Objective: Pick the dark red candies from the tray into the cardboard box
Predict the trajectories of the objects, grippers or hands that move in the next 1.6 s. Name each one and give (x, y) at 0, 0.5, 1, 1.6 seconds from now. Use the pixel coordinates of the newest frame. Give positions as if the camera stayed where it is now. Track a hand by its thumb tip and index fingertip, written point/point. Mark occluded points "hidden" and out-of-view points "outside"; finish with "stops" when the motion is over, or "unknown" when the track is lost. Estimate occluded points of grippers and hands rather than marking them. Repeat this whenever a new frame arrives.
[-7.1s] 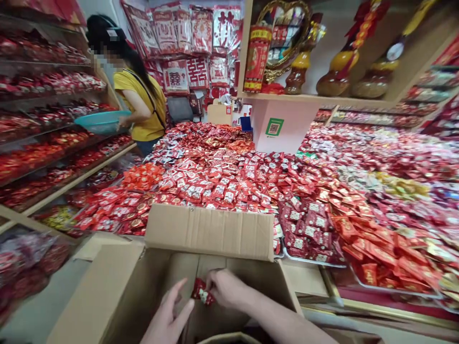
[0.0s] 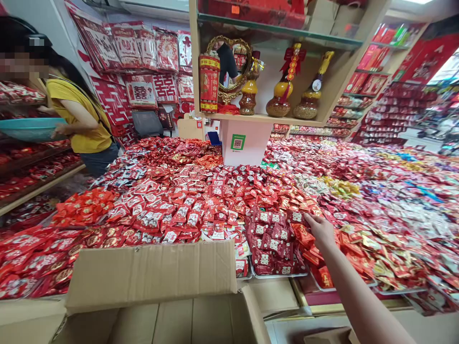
dark red candy packet: (297, 218) (295, 229) hidden hidden
right hand: (303, 214)/(304, 218) (294, 224)/(296, 226) (285, 235)/(285, 233) (199, 338)/(202, 334)

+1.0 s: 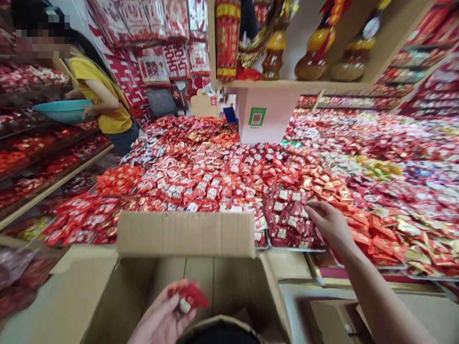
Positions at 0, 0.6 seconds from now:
right hand: (304, 210)/(304, 209) (222, 286)/(223, 284)

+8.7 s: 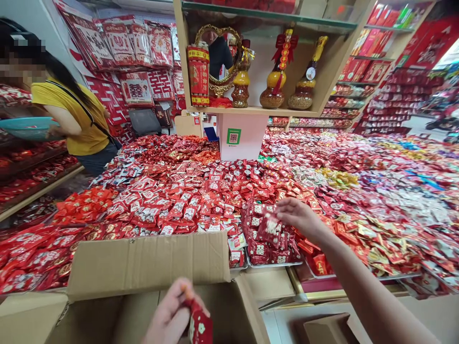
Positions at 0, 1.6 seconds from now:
dark red candy packet: (272, 226) (287, 216)
right hand: (276, 216)/(276, 210) (289, 215)/(285, 212)

